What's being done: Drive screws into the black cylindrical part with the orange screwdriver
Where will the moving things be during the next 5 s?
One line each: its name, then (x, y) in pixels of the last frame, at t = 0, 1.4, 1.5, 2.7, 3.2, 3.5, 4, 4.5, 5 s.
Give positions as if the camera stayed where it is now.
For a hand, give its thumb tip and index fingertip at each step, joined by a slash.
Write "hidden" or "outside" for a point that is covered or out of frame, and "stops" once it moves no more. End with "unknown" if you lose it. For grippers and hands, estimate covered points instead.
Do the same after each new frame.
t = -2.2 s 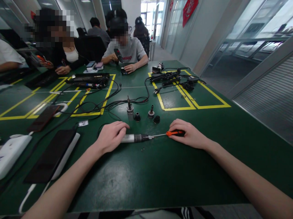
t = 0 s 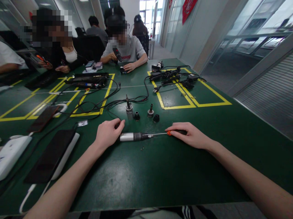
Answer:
left hand: (124, 121)/(119, 131) (126, 122)/(120, 130) (125, 122)/(119, 131) (128, 125)/(122, 132) (127, 122)/(121, 133) (133, 131)/(125, 132) (140, 142)/(138, 132) (139, 141)/(139, 133) (138, 141)/(137, 135)

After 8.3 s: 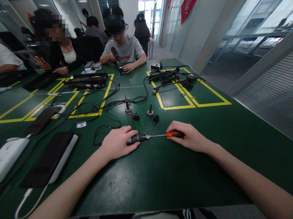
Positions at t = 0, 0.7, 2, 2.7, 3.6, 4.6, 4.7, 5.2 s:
right hand: (168, 136)/(167, 136) (169, 136)/(164, 135) (168, 137)/(162, 137) (166, 136)/(160, 134) (169, 137)/(166, 137) (169, 135)/(163, 135) stops

